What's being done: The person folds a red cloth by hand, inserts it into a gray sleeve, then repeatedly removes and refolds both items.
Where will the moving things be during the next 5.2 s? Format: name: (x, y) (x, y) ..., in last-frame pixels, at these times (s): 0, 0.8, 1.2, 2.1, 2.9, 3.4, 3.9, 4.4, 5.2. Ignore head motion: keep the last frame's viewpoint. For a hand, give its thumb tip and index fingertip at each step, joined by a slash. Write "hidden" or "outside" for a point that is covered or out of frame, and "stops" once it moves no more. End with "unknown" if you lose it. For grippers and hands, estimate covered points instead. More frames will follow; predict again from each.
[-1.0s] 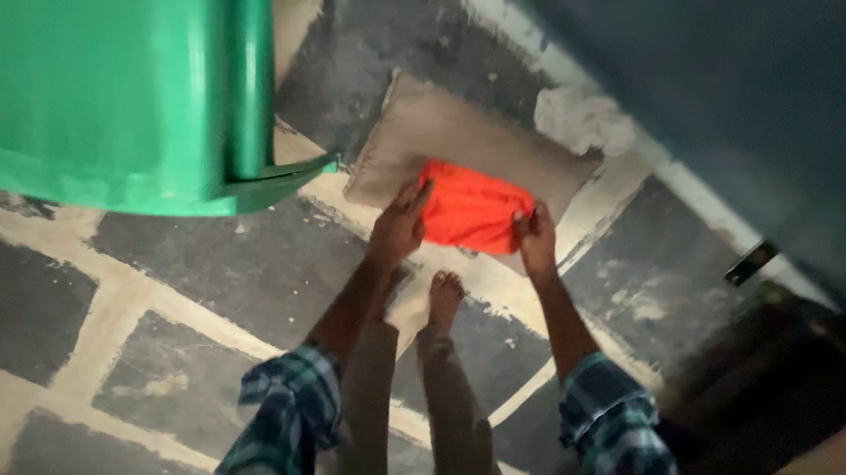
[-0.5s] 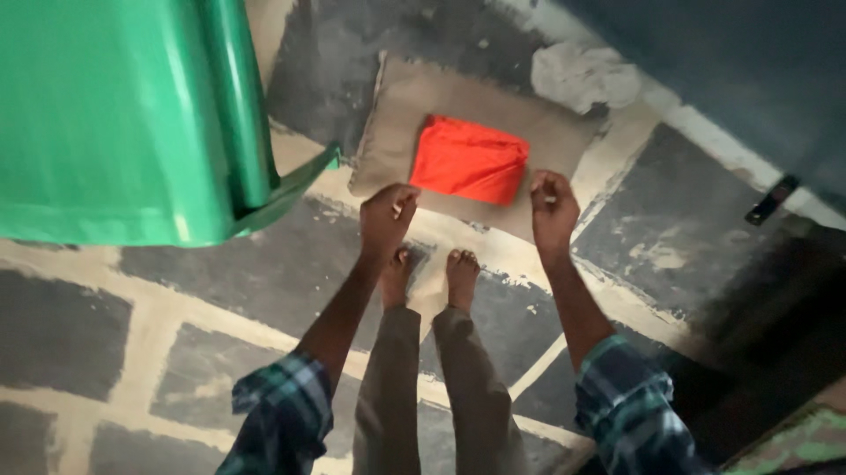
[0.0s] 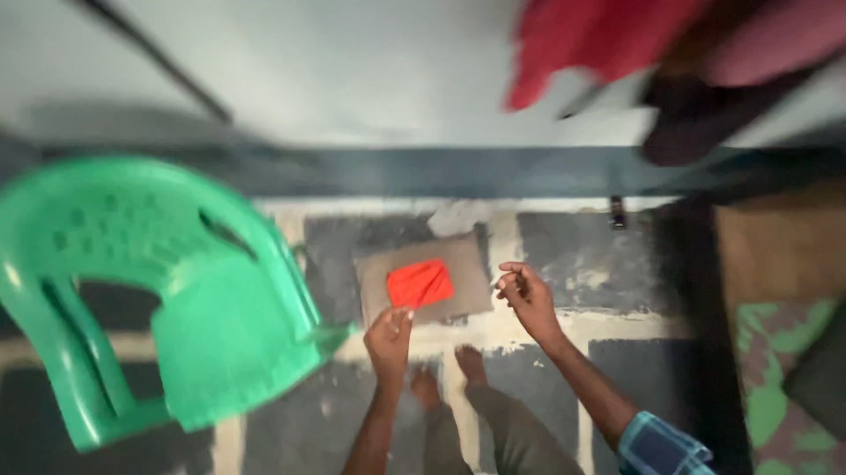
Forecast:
dark gray padded sleeve: (825, 372) (825, 372) (825, 372) (825, 372) (845, 397) outside outside outside outside
left hand: (409, 314)/(406, 310) (732, 449)/(725, 442) outside outside outside/(836, 418) outside outside outside (824, 431)/(792, 411)
right hand: (505, 283)/(503, 269) outside outside outside outside/(823, 426) outside outside outside outside

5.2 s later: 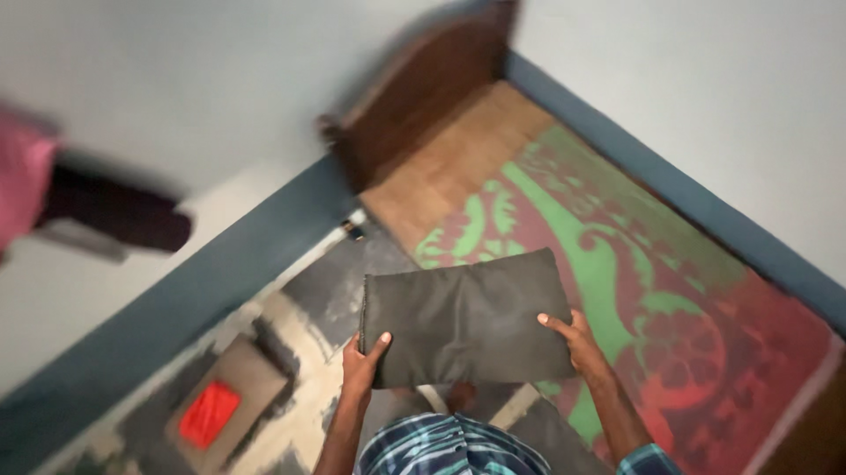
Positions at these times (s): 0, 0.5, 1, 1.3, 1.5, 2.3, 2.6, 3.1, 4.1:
dark gray padded sleeve: (465, 323) (271, 428) outside (203, 451) (201, 428) (165, 405) (165, 405) (165, 405) hidden
left hand: (387, 336)/(382, 330) outside outside outside outside (116, 466)/(116, 465) (87, 471)/outside (119, 456)/(119, 466) (317, 432)/(319, 432)
right hand: (544, 316)/(543, 311) (307, 380)/(314, 364) (215, 455)/(231, 437) (220, 408)/(233, 393) (214, 388)/(223, 373) (202, 359)/(204, 358) (153, 389)/(161, 393) (150, 394)/(160, 391) outside

